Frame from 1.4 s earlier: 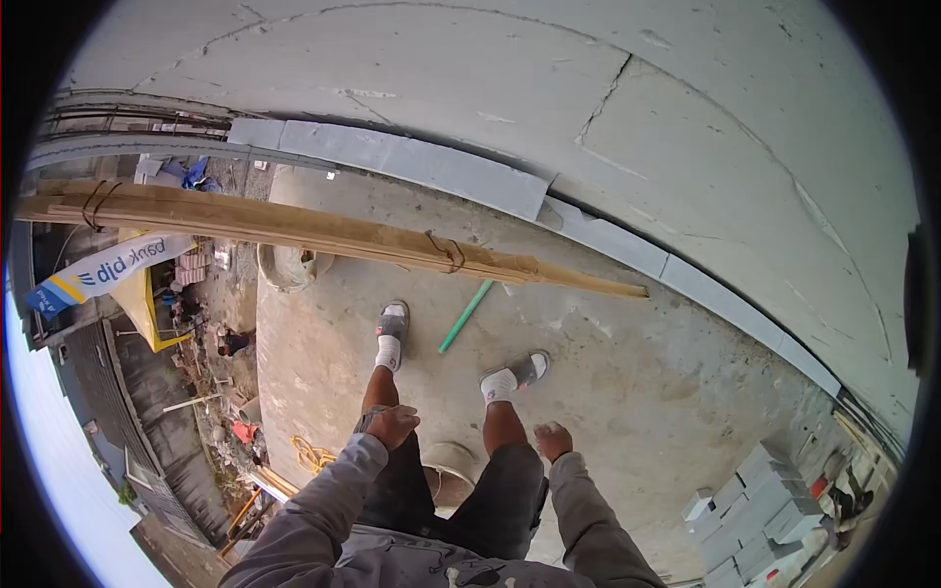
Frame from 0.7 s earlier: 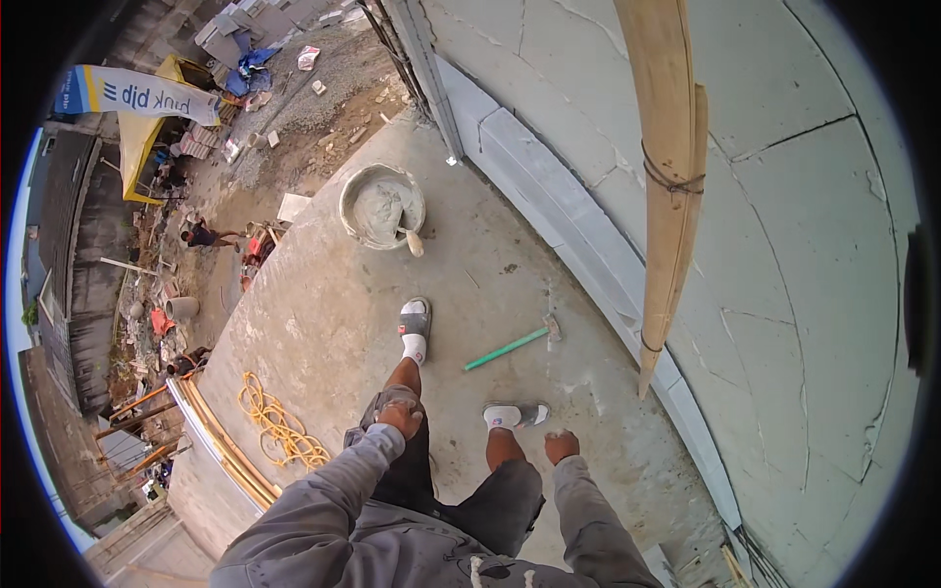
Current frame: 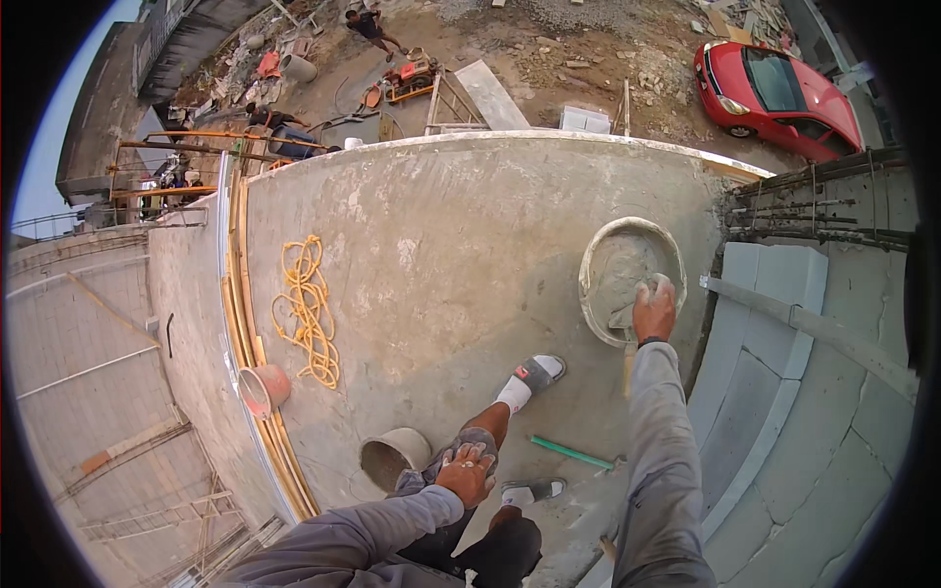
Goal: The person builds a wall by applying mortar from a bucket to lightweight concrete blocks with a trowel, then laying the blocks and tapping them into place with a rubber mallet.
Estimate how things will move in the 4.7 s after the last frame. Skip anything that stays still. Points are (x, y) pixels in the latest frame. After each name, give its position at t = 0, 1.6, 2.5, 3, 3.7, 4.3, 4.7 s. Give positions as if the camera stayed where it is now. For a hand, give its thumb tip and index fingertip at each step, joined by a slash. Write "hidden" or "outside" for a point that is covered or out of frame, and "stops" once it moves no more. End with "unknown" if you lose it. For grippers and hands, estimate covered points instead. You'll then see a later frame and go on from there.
mortar-caked bucket of mortar: (631, 282) (581, 489) (554, 532) (557, 525) (557, 525) (557, 534) (546, 534)
wooden-handled trowel: (628, 341) (628, 341) (628, 341) (628, 341) (628, 341) (533, 562) (535, 563)
left hand: (491, 478)/(486, 455) (512, 448)/(507, 429) (501, 551)/(499, 535) (437, 557)/(433, 545) (540, 549)/(547, 532) (550, 577)/(538, 574) (549, 572)/(540, 570)
right hand: (643, 289)/(656, 278) (564, 544)/(568, 535) (539, 569)/(548, 562) (518, 577)/(523, 577) (527, 565)/(527, 562) (520, 578)/(519, 574) (527, 577)/(536, 568)

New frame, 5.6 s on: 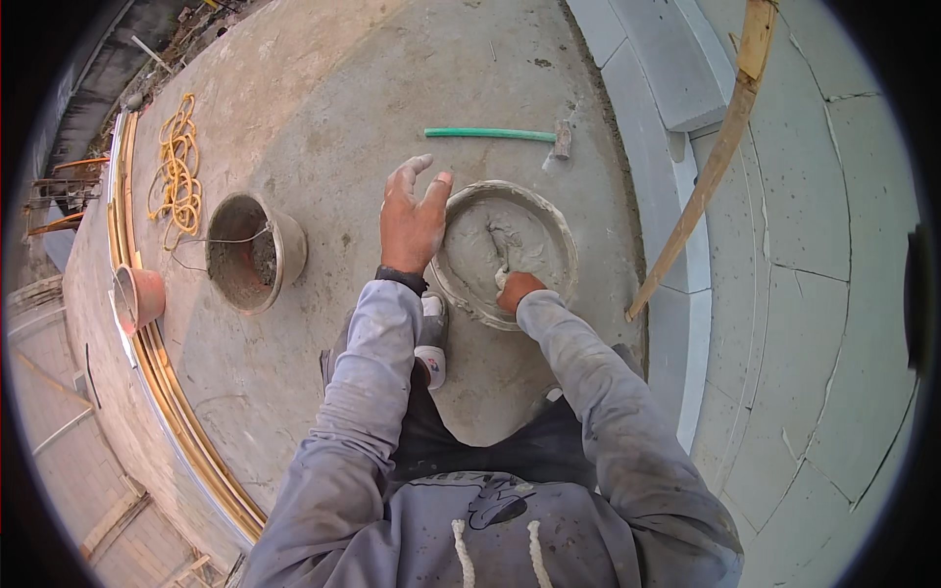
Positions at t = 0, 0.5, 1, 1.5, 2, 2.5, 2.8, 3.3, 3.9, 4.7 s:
wooden-handled trowel: (503, 265) (547, 291) (571, 313) (694, 261) (695, 229) (688, 338) (687, 385) (701, 375) (682, 186) (677, 369)
left hand: (440, 190)/(422, 175) (446, 209)/(423, 188) (456, 254)/(437, 224) (419, 317)/(410, 253) (475, 215)/(461, 184) (556, 199)/(536, 175) (588, 203)/(566, 179) (602, 211)/(582, 189) (583, 264)/(566, 238) (628, 261)/(616, 237)
right hand: (509, 299)/(518, 290) (555, 326)/(565, 313) (593, 352)/(588, 354) (686, 298)/(686, 295) (686, 266)/(697, 259) (673, 375)/(687, 368) (666, 415)/(680, 410) (680, 407)/(693, 403) (692, 216)/(695, 215) (674, 394)/(678, 394)

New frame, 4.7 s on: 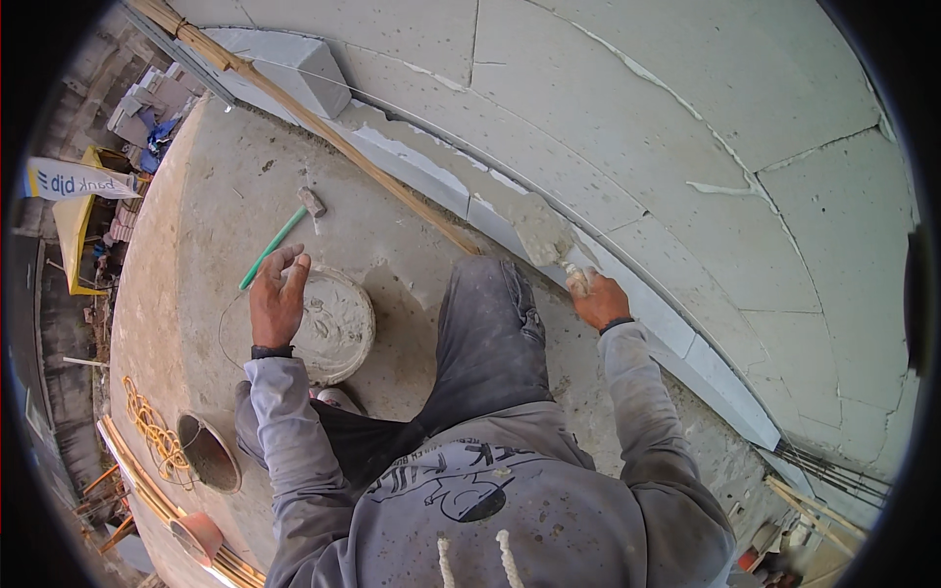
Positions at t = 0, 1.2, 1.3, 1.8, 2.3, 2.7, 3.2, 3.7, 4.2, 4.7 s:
wooden-handled trowel: (560, 257) (404, 150) (413, 157) (410, 138) (472, 194) (498, 212) (427, 170) (474, 188) (431, 156) (516, 212)
left hand: (302, 260)/(296, 250) (292, 285)/(285, 274) (295, 284)/(287, 273) (310, 283)/(300, 271) (337, 279)/(326, 268) (337, 281)/(326, 267) (342, 297)/(331, 283) unknown
right hand: (572, 283)/(586, 277) (426, 164)/(438, 147) (436, 174)/(448, 156) (426, 155)/(449, 145) (493, 219)/(508, 202) (520, 234)/(536, 220) (442, 182)/(461, 176) (494, 206)/(510, 188) (448, 167)/(467, 165) (535, 232)/(554, 225)

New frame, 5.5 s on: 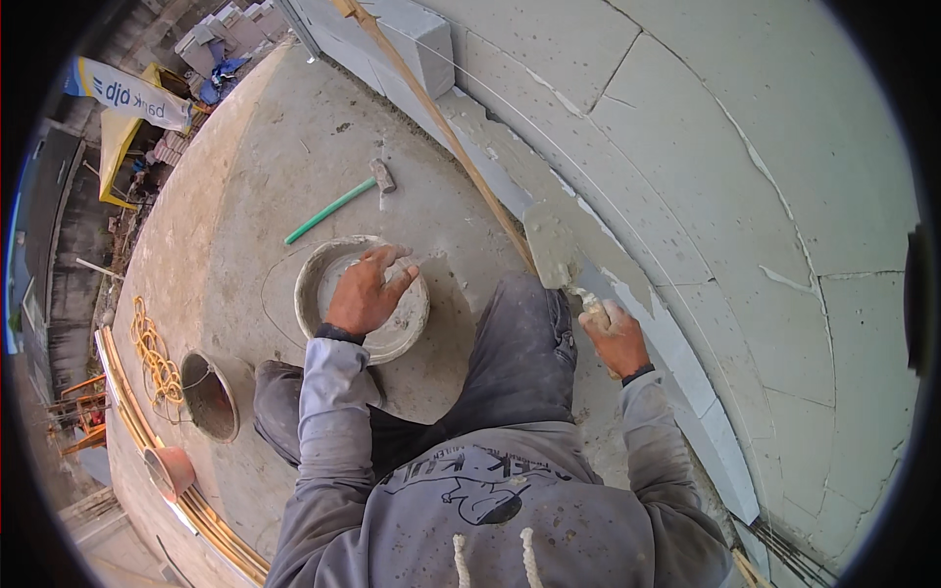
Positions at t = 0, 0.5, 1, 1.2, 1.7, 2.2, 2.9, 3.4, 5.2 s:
wooden-handled trowel: (566, 282) (373, 289) (410, 280) (411, 306) (410, 320) (548, 94) (457, 85) (453, 27) (394, 325)
left hand: (407, 270)/(398, 253) (270, 261)/(263, 246) (249, 253)/(243, 241) (239, 237)/(242, 233) (215, 364)/(226, 367) (189, 320)/(203, 326) (277, 365)/(291, 374) (279, 366)/(294, 373) (412, 569)/(420, 560)
right hand: (584, 317)/(600, 313) (398, 294)/(401, 291) (440, 294)/(445, 279) (429, 323)/(443, 309) (415, 350)/(442, 344) (592, 118)/(626, 108) (472, 56)/(481, 58) (439, 5)/(447, 9) (434, 299)/(441, 296)

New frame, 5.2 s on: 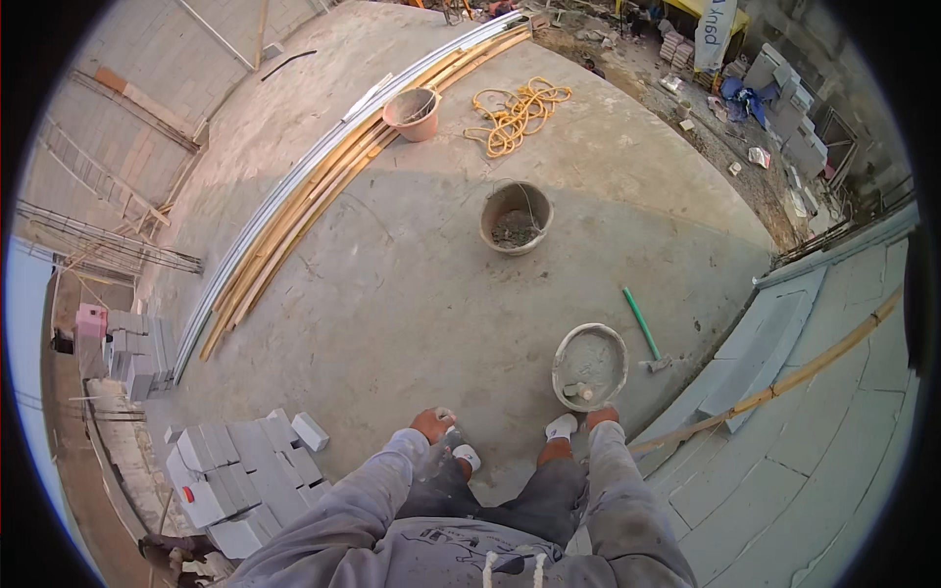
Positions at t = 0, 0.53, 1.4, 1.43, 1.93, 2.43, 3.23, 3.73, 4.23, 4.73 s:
light grey concrete block: (244, 534) (244, 534) (244, 534) (244, 534) (244, 534) (240, 527) (233, 534) (249, 508) (219, 531) (222, 528)
left hand: (450, 416)/(448, 414) (292, 442)/(299, 443) (309, 540)/(317, 541) (308, 543)/(316, 543) (257, 568)/(265, 568) (228, 540)/(233, 541) (207, 533)/(211, 537) (214, 543)/(218, 546) (300, 585)/(308, 582) outside
right hand: (592, 419)/(592, 420) (492, 376)/(485, 364) (267, 427)/(273, 423) (268, 436)/(274, 432) (255, 499)/(278, 495) (256, 503)/(274, 504) (262, 516)/(275, 520) (261, 509)/(271, 512) (224, 533)/(209, 509) (222, 527)/(207, 509)

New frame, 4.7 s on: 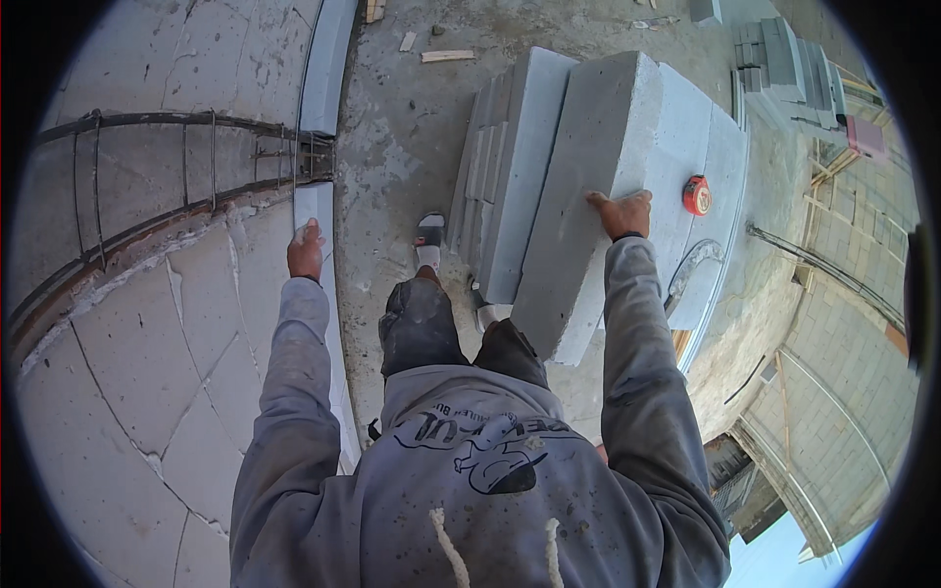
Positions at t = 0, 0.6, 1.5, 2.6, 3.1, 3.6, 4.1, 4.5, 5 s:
light grey concrete block: (591, 203) (548, 337) (407, 526) (357, 531) (357, 513) (355, 504) (350, 495) stops
left hand: (310, 221)/(315, 225) (420, 346)/(416, 337) (466, 496)/(469, 488) (385, 507)/(385, 496) (366, 493)/(360, 482) (355, 484)/(352, 471) (353, 483)/(349, 470) (361, 491)/(353, 478) (362, 492)/(355, 478)
right hand: (592, 195)/(639, 197) (574, 360)/(619, 311) (421, 523)/(382, 535) (354, 529)/(341, 543) (354, 512)/(340, 524) (355, 504)/(341, 517) stops

